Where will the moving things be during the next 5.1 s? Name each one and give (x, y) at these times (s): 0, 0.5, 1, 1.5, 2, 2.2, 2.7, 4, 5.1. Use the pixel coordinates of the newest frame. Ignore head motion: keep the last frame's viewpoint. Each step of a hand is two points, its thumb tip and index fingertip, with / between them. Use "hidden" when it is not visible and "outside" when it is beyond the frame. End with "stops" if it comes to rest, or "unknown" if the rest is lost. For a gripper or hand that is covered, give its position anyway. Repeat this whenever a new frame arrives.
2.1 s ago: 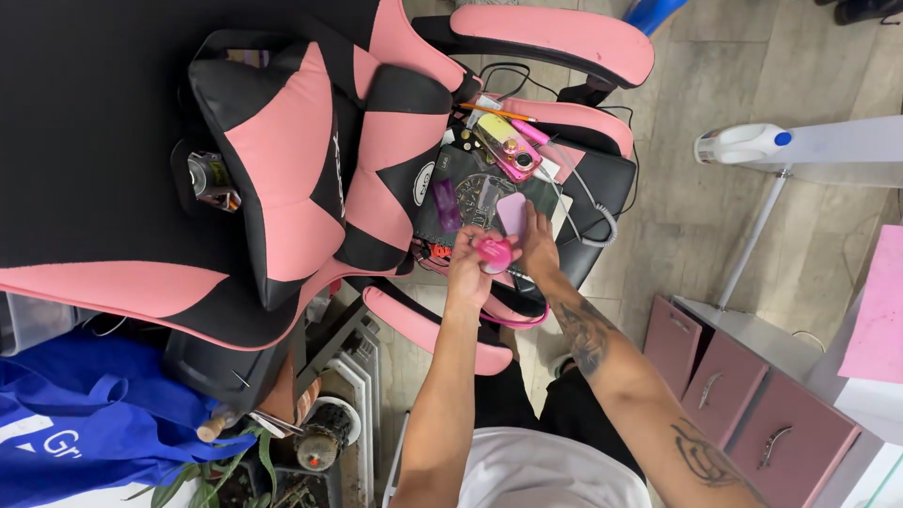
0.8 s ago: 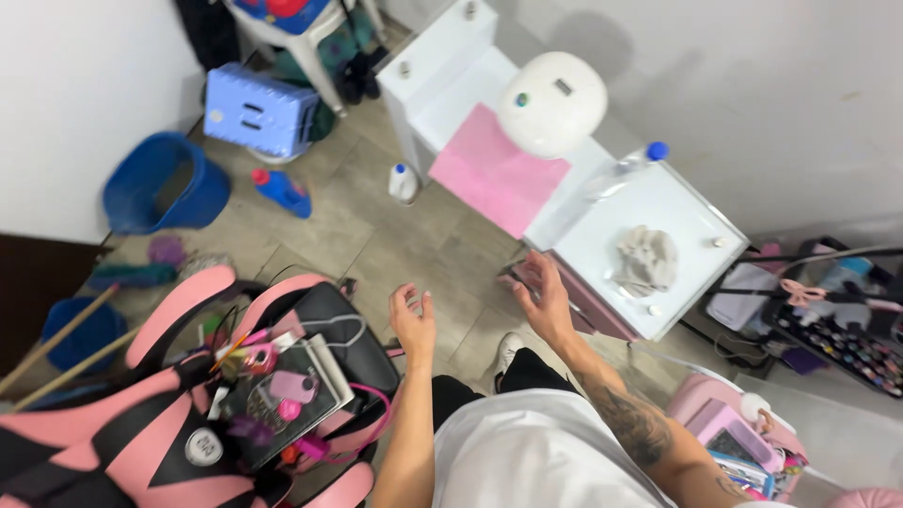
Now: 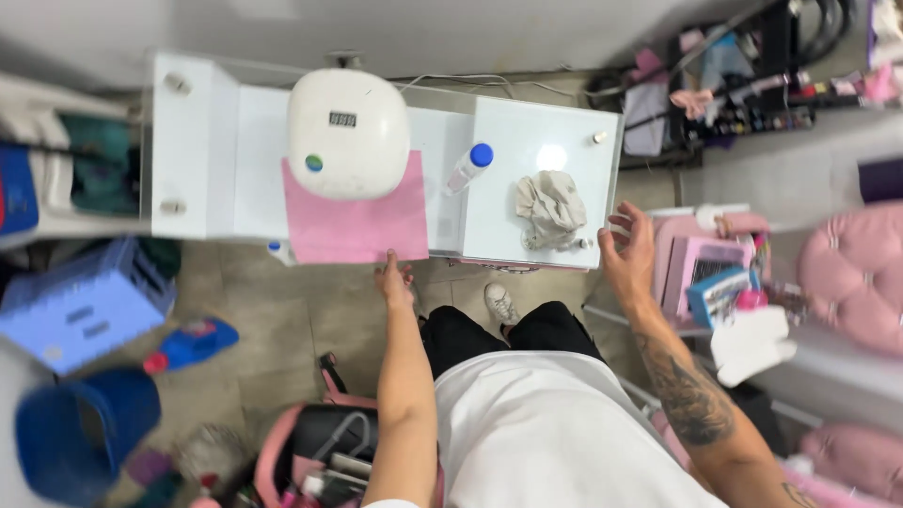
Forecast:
pink cloth sheet: (357, 219) (386, 246) (488, 326) (649, 315) (617, 334) (616, 329) (600, 311) (616, 317) (368, 486)
small silvery scrap: hidden hidden hidden hidden (563, 253) (563, 260) (617, 329) (625, 333) outside
left hand: (391, 248)/(379, 270) (401, 286)/(401, 293) (512, 384)/(507, 393) (566, 299)/(566, 266) (570, 279)/(580, 259) (569, 279)/(578, 266) (621, 344)/(627, 331) (535, 314)/(535, 303) outside
right hand: (605, 230)/(626, 204) (539, 302)/(547, 290) (515, 334)/(513, 336) (649, 326)/(645, 323) (631, 340)/(626, 341) (622, 336)/(618, 337) (615, 321)/(605, 331) (631, 333)/(632, 333) outside

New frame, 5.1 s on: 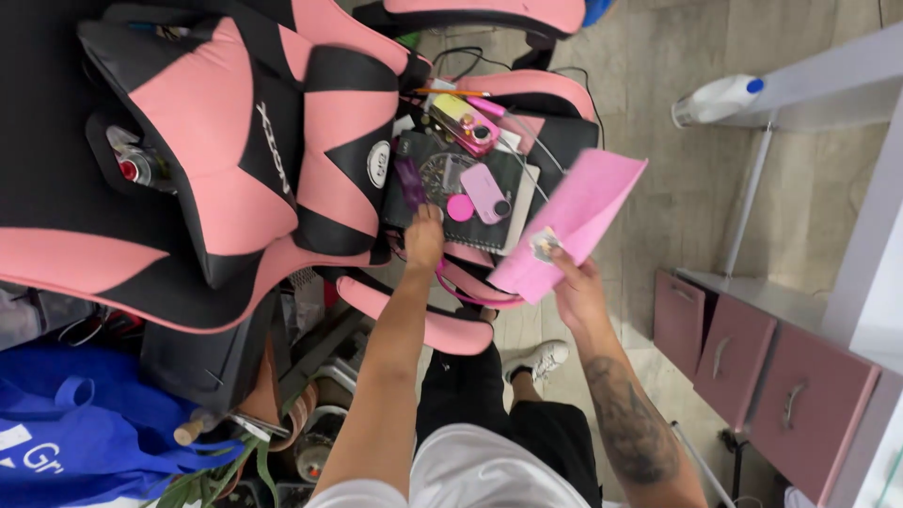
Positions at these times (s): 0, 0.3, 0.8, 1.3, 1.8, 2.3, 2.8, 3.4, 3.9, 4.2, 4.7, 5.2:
pink cloth sheet: (571, 223) (474, 150) stops
small silvery scrap: (545, 244) (488, 182) (507, 149) (507, 149) (507, 149) (507, 149) hidden hidden hidden hidden hidden hidden
left hand: (434, 221)/(432, 212) (448, 237)/(436, 224) (488, 247)/(477, 238) outside (836, 448)/(853, 399) outside outside outside outside outside outside outside
right hand: (551, 244)/(556, 235) (492, 181)/(493, 176) (577, 219)/(561, 225) outside/(825, 359) outside outside outside outside outside outside outside outside

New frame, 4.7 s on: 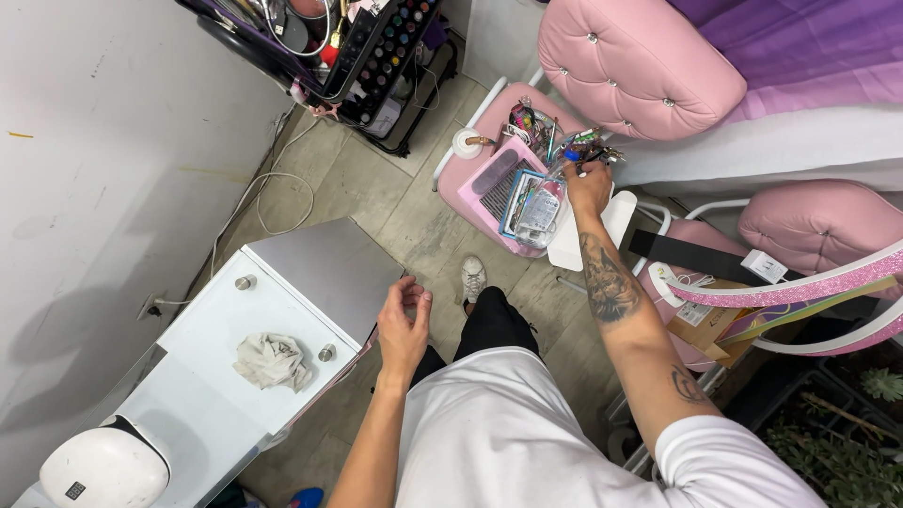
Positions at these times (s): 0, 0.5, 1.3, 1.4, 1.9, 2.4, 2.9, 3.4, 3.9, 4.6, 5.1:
white nail lamp: (103, 473) (103, 473) (103, 473) (122, 466) outside (295, 457) (580, 455) (686, 451) (755, 382) (796, 355) (719, 369)
left hand: (428, 294)/(415, 282) (392, 310)/(375, 298) (97, 497)/(94, 506) (87, 485)/(103, 480) outside/(28, 507) (259, 464)/(237, 384) (583, 453)/(591, 371) (706, 436)/(706, 373) (765, 366)/(735, 322) (768, 359)/(752, 306) (707, 363)/(707, 327)
right hand: (568, 163)/(583, 169) (444, 202)/(449, 192) (116, 464)/(158, 417) (102, 462)/(155, 410) (121, 501)/(115, 418) (333, 476)/(373, 386) (568, 472)/(626, 442) (670, 468)/(687, 467) (758, 387)/(771, 391) (771, 368)/(813, 356) (705, 354)/(738, 344)

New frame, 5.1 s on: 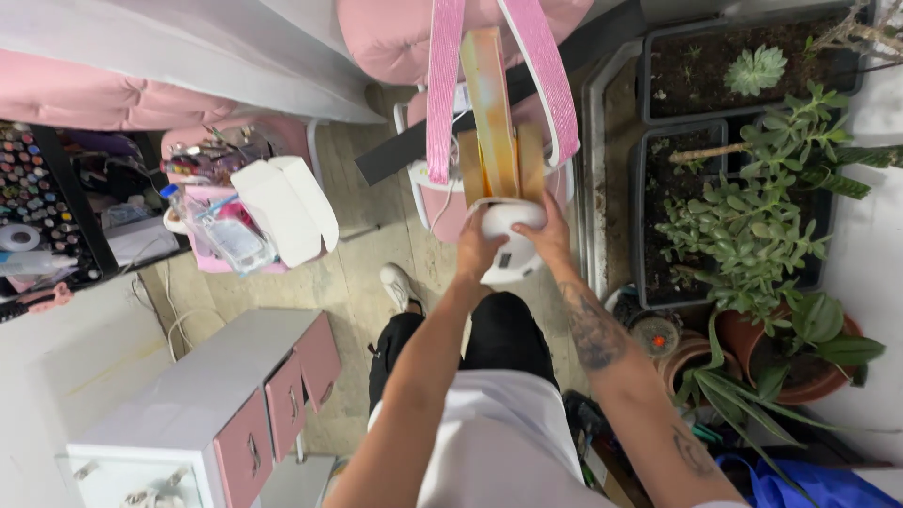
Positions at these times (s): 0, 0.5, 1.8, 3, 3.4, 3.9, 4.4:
white nail lamp: (509, 240) (520, 240) (138, 314) outside outside outside outside
left hand: (507, 238)/(483, 204) (514, 230)/(494, 199) (66, 391)/(72, 376) outside outside outside outside
right hand: (510, 226)/(545, 185) (550, 208)/(561, 194) (55, 305)/(88, 299) outside outside outside outside

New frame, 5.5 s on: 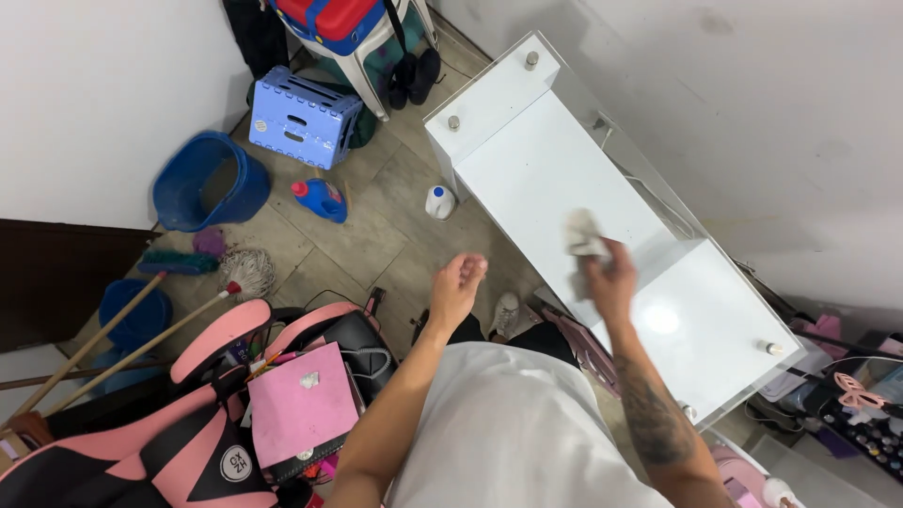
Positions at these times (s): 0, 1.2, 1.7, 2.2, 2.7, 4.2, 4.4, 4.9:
crumpled grey-white rag: (584, 247) (476, 221) (431, 229) (396, 239) (450, 336) outside outside outside
left hand: (485, 263)/(483, 262) (439, 123)/(436, 113) (440, 152)/(426, 119) (426, 186)/(452, 149) (527, 327)/(567, 294) (628, 489)/(612, 468) outside/(671, 506) outside
right hand: (590, 260)/(597, 238) (474, 224)/(486, 216) (427, 233)/(442, 228) (393, 238)/(410, 240) (455, 333)/(462, 339) outside outside outside

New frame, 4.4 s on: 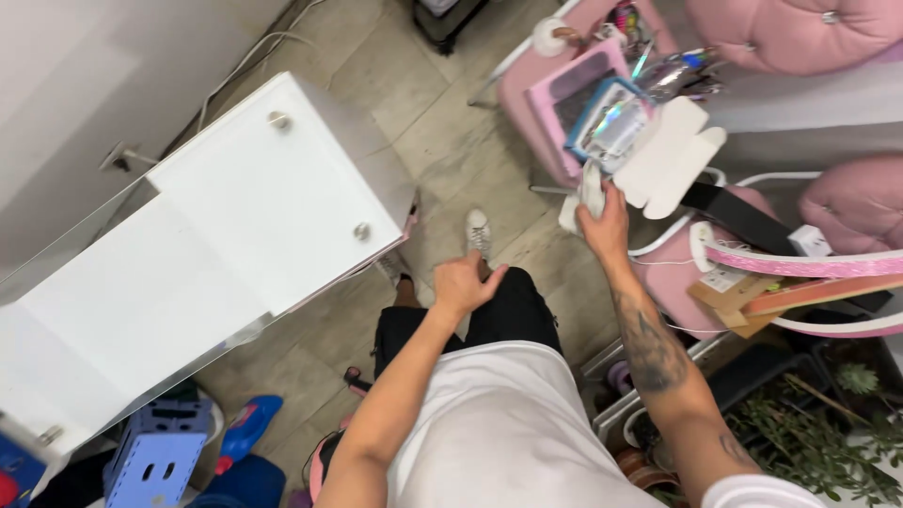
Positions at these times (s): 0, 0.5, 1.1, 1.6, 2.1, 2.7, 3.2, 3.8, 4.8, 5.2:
crumpled grey-white rag: (584, 195) (652, 148) (660, 140) stops
white glass-top manicure table: (176, 275) (176, 275) (176, 275) (176, 275) (185, 258) (191, 252) (189, 257) (168, 268) (173, 268) (158, 271)
left hand: (507, 269)/(478, 270) (513, 245)/(495, 238) (485, 243)/(474, 248) (274, 315)/(278, 319) (56, 434)/(45, 443) (78, 418)/(57, 422) (67, 411)/(50, 417) (53, 430)/(10, 447) (279, 199)/(262, 176) (284, 111)/(282, 96)
right hand: (580, 205)/(600, 181) (659, 160)/(684, 151) (620, 157)/(615, 157) (356, 173)/(358, 185) (307, 86)/(324, 74) (315, 94)/(306, 83) (358, 186)/(364, 177) (367, 219)/(362, 211) (363, 233)/(356, 207) (355, 233)/(353, 212)

